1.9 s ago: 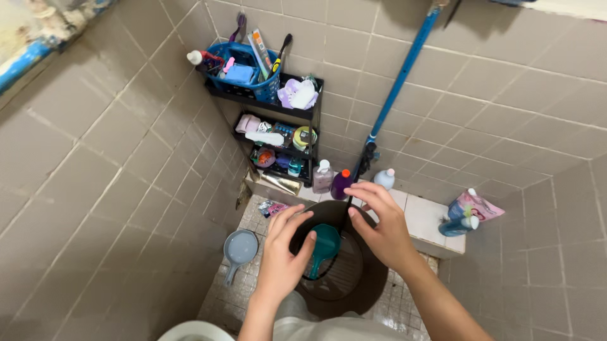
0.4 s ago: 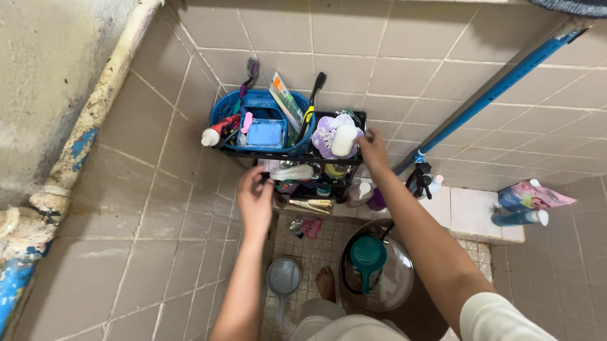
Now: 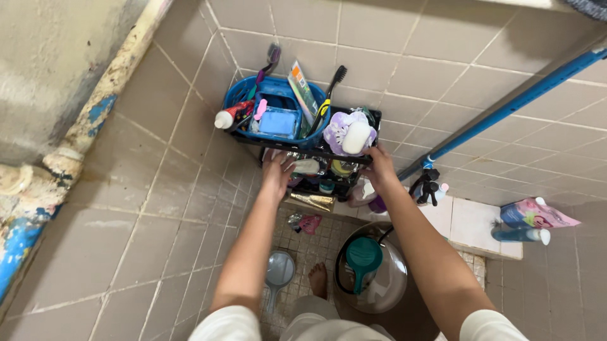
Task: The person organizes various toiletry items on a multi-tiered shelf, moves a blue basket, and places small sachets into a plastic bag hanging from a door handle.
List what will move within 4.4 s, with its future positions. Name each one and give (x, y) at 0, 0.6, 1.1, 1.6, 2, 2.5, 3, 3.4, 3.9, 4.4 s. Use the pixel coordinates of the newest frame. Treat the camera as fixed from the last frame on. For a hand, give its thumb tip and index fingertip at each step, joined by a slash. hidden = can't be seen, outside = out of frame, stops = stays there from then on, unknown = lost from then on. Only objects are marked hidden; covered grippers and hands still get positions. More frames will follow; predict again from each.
black three-tier shelf rack: (308, 154) (302, 150) (296, 137) (296, 137) (296, 141) (292, 151) (317, 165) (399, 209) outside outside
blue plastic basket: (277, 114) (269, 111) (262, 88) (259, 84) (258, 84) (250, 99) (302, 93) (445, 143) outside outside
left hand: (284, 156)/(274, 146) (285, 142)/(261, 140) (279, 124)/(258, 116) (274, 122)/(254, 114) (267, 123)/(250, 114) (263, 138)/(242, 126) (299, 139)/(270, 120) (406, 172)/(367, 140) outside outside
right hand: (366, 152)/(368, 141) (361, 149)/(358, 133) (361, 132)/(358, 119) (358, 129)/(358, 122) (353, 144)/(355, 129) (356, 160)/(358, 142) (403, 182)/(397, 169) (530, 272)/(522, 243) outside outside

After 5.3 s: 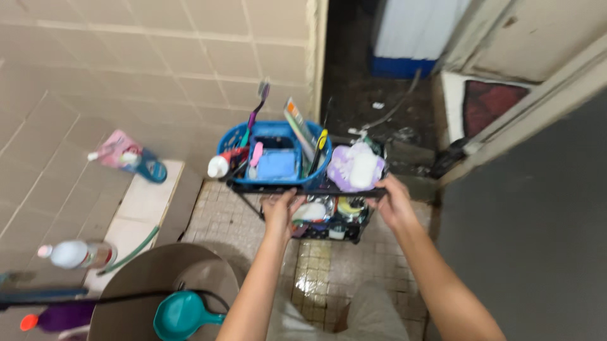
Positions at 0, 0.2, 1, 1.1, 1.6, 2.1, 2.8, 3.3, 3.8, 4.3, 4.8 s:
black three-tier shelf rack: (313, 196) (309, 193) (305, 200) (306, 201) (299, 204) stops
blue plastic basket: (275, 156) (272, 156) (274, 168) (274, 169) (268, 184) stops
green shampoo sachet: (376, 144) (376, 144) (376, 144) (376, 144) (376, 144) (342, 188) (277, 230) (279, 229) (281, 228) stops
yellow and black toothbrush: (322, 139) (322, 139) (322, 139) (322, 139) (322, 139) (322, 139) (322, 139) (299, 179) (224, 205) (188, 226) (160, 274)
left hand: (293, 189)/(285, 189) (290, 189)/(275, 188) (287, 209)/(270, 193) (287, 210)/(269, 194) (290, 243)/(271, 222) (295, 251)/(287, 231) (265, 252)/(254, 239) (265, 248)/(264, 242) stops
right hand: (377, 181)/(374, 169) (373, 178)/(370, 169) (370, 187)/(362, 181) (368, 185)/(362, 179) (365, 177)/(366, 165) (347, 216)/(343, 208) (307, 212)/(302, 204) (314, 150)/(320, 144) (275, 131)/(277, 126) (240, 140)/(244, 133) (245, 147)/(250, 141)

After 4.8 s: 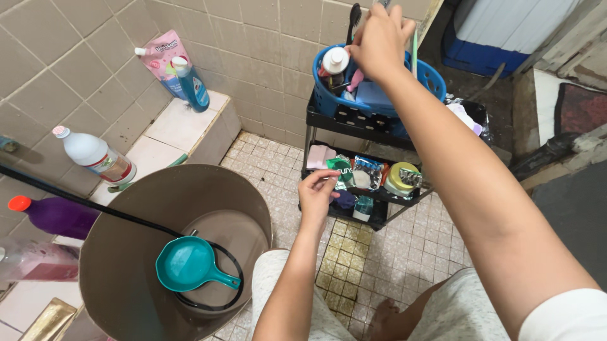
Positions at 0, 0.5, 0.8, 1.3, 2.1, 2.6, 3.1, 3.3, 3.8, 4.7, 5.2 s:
red toothpaste tube: (333, 66) (335, 68) (346, 43) (343, 37) (332, 58) stops
black razor: (338, 87) (338, 87) hidden hidden hidden (331, 63) (329, 62) (325, 67) hidden hidden (326, 70)
left hand: (336, 177)/(337, 173) (336, 176)/(337, 171) (337, 176)/(338, 171) (337, 177)/(338, 172) (340, 175)/(341, 170) (339, 175)/(339, 170) (339, 176)/(339, 172) (339, 176)/(340, 172) (342, 176)/(342, 170) (343, 178)/(343, 172) (339, 175)/(330, 157)
right hand: (349, 52)/(357, 45) (348, 69)/(337, 47) (356, 28)/(353, 15) (352, 20)/(369, 11) (345, 103)/(337, 83) (338, 54)/(337, 50) (349, 73)/(321, 55) (355, 70)/(333, 57) (385, 94)/(381, 78) (384, 109)/(390, 81) (392, 150)/(392, 139)

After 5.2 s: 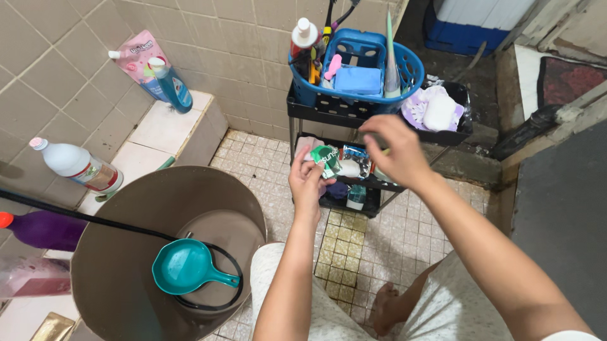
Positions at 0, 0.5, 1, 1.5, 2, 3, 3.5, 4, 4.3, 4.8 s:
green shampoo sachet: (326, 160) (326, 164) (327, 163) (329, 163) (328, 162) (332, 162) (329, 163) (323, 176) (307, 178) (305, 167)
left hand: (322, 165)/(312, 148) (321, 167)/(316, 154) (323, 166)/(317, 153) (324, 166)/(317, 153) (324, 165)/(318, 152) (327, 166)/(320, 153) (325, 167)/(318, 154) (316, 174)/(317, 165) (302, 176)/(302, 170) (298, 165)/(297, 162)
right hand: (370, 135)/(369, 124) (316, 124)/(335, 99) (330, 130)/(327, 112) (327, 131)/(329, 112) (330, 128)/(326, 111) (356, 135)/(337, 122) (335, 69)/(329, 60) (394, 159)/(390, 151) (377, 191)/(374, 183) (330, 185)/(332, 169)

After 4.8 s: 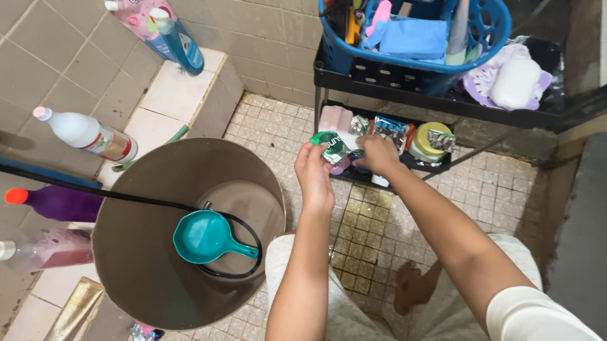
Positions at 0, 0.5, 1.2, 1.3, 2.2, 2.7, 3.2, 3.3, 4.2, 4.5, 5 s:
green shampoo sachet: (330, 147) (334, 142) (378, 148) (378, 148) (330, 135) (352, 141) (358, 142) stops
white oval liner: (351, 141) (361, 139) (381, 134) (376, 134) (340, 143) (360, 152) (366, 156) stops
blue Surf detergent sachet: (390, 132) (367, 125) (386, 179) (388, 182) (400, 166) (426, 145) (433, 152) (431, 151) (433, 162) (427, 165) (422, 154)
left hand: (322, 145)/(321, 140) (330, 146)/(328, 138) (357, 150)/(358, 142) (361, 149)/(365, 142) (328, 142)/(327, 138) (347, 147)/(347, 145) (354, 151)/(355, 148) stops
right hand: (356, 162)/(359, 144) (381, 121)/(379, 120) (399, 136)/(393, 137) (392, 136)/(387, 136) (413, 168)/(412, 156) (439, 148)/(431, 145) (446, 156)/(445, 148) (441, 156)/(439, 148) (442, 156)/(440, 153) (439, 158)/(437, 151) (440, 152)/(433, 142)

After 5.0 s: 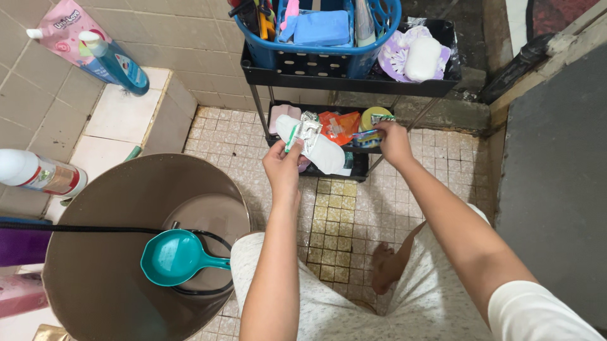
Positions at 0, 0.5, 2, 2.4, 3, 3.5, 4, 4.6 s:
green shampoo sachet: (303, 134) (303, 135) (320, 135) (272, 145) (271, 139) stops
white oval liner: (311, 144) (313, 145) (331, 143) (284, 149) (283, 145) stops
silver foil sachet: (382, 119) (377, 120) (329, 127) (276, 137) (269, 127) (278, 128) stops
orange sachet: (349, 122) (349, 122) (349, 122) (349, 122) (339, 127) (345, 108) (364, 108) (384, 108)
left hand: (300, 141)/(300, 138) (301, 142)/(302, 139) (318, 142)/(320, 138) (273, 145)/(275, 143) stops
right hand: (383, 133)/(375, 125) (381, 133)/(380, 119) (338, 130)/(339, 117) (344, 120)/(341, 112) (351, 139)/(345, 117) (345, 100)/(345, 89) (363, 88)/(362, 76) (328, 142)/(335, 129)

